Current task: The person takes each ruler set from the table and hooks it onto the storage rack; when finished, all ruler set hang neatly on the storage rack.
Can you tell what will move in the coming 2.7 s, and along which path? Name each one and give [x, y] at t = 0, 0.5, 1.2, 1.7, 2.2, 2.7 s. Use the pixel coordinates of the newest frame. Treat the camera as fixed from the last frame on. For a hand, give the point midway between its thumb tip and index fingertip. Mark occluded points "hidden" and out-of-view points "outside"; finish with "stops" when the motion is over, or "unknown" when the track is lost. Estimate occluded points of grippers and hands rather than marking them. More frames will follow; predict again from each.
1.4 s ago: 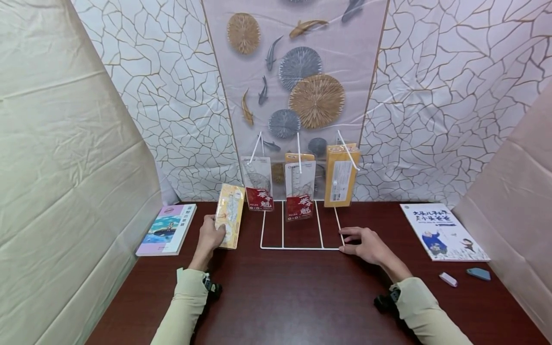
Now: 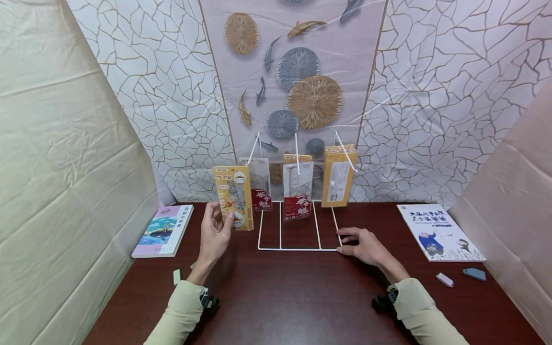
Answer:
yellow packaged ruler set: [234, 198] [241, 201] [245, 202] [248, 196] [253, 189] [253, 191]
left hand: [236, 208] [241, 211] [245, 211] [246, 205] [254, 198] [254, 200]

